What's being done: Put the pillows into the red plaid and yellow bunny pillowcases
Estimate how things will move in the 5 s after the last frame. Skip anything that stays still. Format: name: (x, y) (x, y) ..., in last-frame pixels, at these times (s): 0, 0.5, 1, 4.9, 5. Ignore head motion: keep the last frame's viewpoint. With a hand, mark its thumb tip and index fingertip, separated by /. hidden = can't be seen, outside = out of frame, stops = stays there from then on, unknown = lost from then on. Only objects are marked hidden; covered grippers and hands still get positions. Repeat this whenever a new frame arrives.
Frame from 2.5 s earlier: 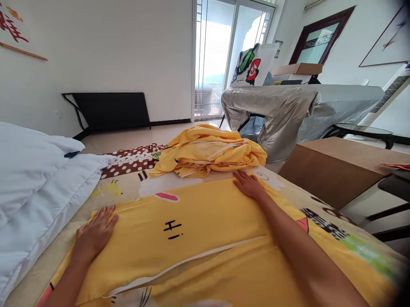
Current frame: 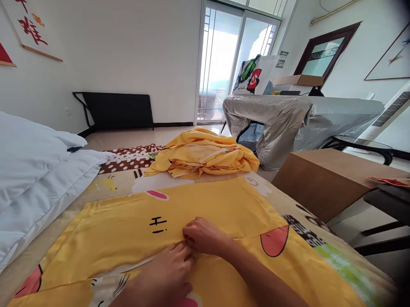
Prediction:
yellow bunny pillowcase: (186, 260) (182, 257) (177, 256) hidden hidden
white pillow: hidden hidden hidden (405, 198) (372, 183)
left hand: (188, 282)/(199, 267) outside unknown
right hand: (190, 238)/(190, 241) (185, 231)/(183, 233) (181, 245)/(179, 249) unknown

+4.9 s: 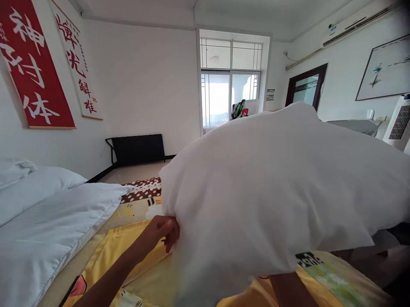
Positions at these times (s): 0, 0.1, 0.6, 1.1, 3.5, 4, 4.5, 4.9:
yellow bunny pillowcase: (138, 269) (138, 269) (138, 269) (138, 269) hidden (131, 300) (127, 302) (124, 304)
white pillow: (275, 196) (277, 192) (251, 167) (209, 243) (228, 269) (242, 265) (211, 261) (178, 272)
left hand: (176, 224)/(178, 244) (175, 213)/(171, 237) unknown

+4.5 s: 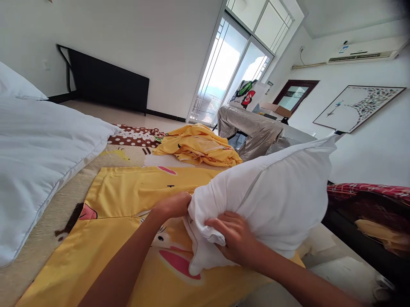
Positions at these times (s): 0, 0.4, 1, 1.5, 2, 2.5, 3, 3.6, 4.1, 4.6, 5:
yellow bunny pillowcase: (166, 224) (166, 225) (167, 229) (166, 232) (169, 232) (179, 233) (180, 228) stops
white pillow: (266, 200) (244, 205) (249, 204) (284, 205) (277, 206) (259, 189) (252, 190) (244, 191) (238, 185) (237, 182) (248, 186)
right hand: (217, 233)/(208, 229) (235, 187)/(229, 189) (218, 219)/(219, 230) (197, 271)/(197, 271) (201, 259)/(198, 260) (248, 196)/(239, 192) (229, 179)/(218, 181) (217, 193)/(198, 183) (217, 197)/(214, 173) (194, 185)/(189, 162) (203, 186)/(211, 186)

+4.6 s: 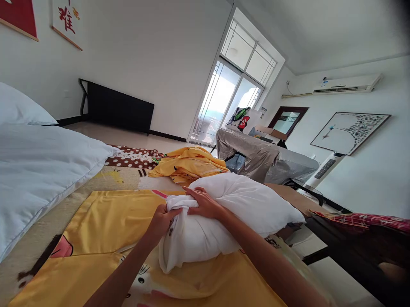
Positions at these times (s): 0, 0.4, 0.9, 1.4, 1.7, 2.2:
yellow bunny pillowcase: (160, 269) (160, 269) (160, 269) (153, 258) (146, 256) (142, 260)
white pillow: (231, 213) (241, 219) (306, 193) (249, 236) (240, 231) (239, 224)
right hand: (184, 214)/(181, 189) (194, 216)/(204, 216) (296, 166)/(323, 187) (201, 226)/(207, 220) (182, 227)/(191, 218) (174, 243)/(176, 228)

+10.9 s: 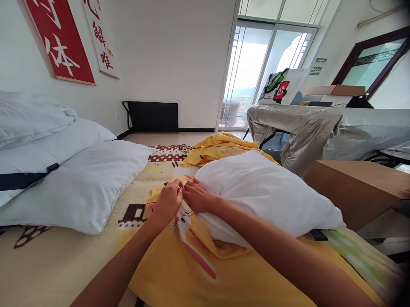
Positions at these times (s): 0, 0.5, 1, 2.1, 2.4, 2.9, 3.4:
yellow bunny pillowcase: (195, 252) (192, 255) (194, 255) (183, 243) (178, 245) (182, 245) (186, 244)
white pillow: (259, 196) (252, 197) (259, 201) (309, 219) (291, 222) (291, 218) (291, 214)
left hand: (181, 188)/(183, 189) (185, 193)/(186, 193) (184, 200)/(187, 199) (187, 175)/(187, 174) (179, 199)/(178, 194) unknown
right hand: (184, 202)/(184, 197) (213, 234)/(192, 224) (209, 237)/(197, 240) (207, 204)/(204, 205) (211, 200)/(201, 189) unknown

